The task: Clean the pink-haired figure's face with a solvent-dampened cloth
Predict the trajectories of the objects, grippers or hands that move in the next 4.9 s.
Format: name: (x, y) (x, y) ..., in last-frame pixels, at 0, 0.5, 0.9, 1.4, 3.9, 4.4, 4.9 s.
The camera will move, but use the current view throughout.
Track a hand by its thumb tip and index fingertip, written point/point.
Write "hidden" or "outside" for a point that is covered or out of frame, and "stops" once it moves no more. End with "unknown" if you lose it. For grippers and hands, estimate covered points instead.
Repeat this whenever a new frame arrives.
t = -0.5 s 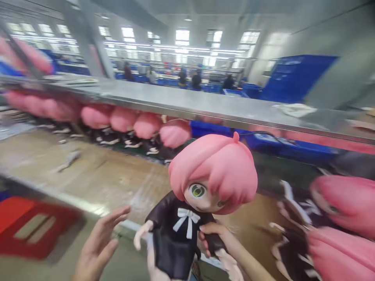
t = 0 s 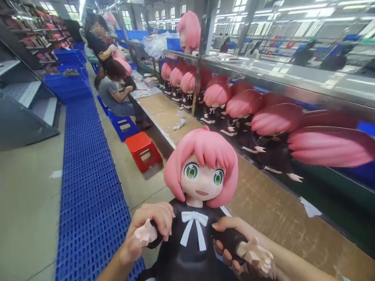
pink-haired figure in black dress: (198, 195) (168, 134) (163, 105) (133, 93) hidden hidden (143, 101)
left hand: (141, 247)/(162, 235) (123, 151)/(137, 158) (141, 110)/(145, 121) (111, 88)/(117, 101) unknown
right hand: (212, 224)/(218, 246) (208, 133)/(194, 143) (193, 105)/(186, 114) (156, 95)/(151, 102) unknown

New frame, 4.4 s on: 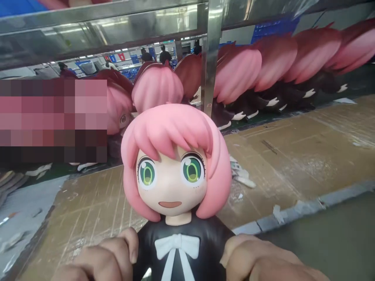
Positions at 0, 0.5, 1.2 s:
pink-haired figure in black dress: hidden outside (131, 223)

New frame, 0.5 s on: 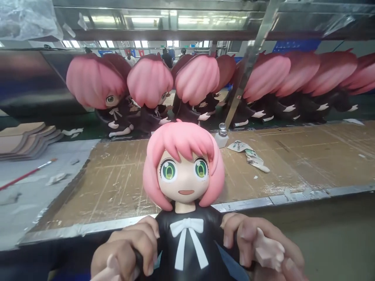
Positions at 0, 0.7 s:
pink-haired figure in black dress: (185, 195) (181, 158)
left hand: outside (142, 191)/(152, 197)

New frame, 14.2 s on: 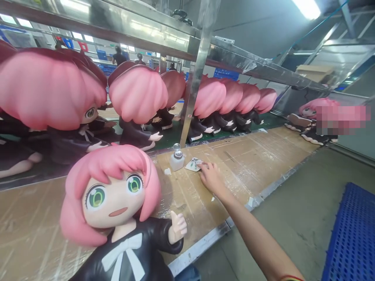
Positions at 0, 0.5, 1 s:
white cloth with green pattern: (194, 165) (215, 167) outside
right hand: (196, 172)/(196, 168) (219, 146)/(218, 151) (319, 181)/(282, 193)

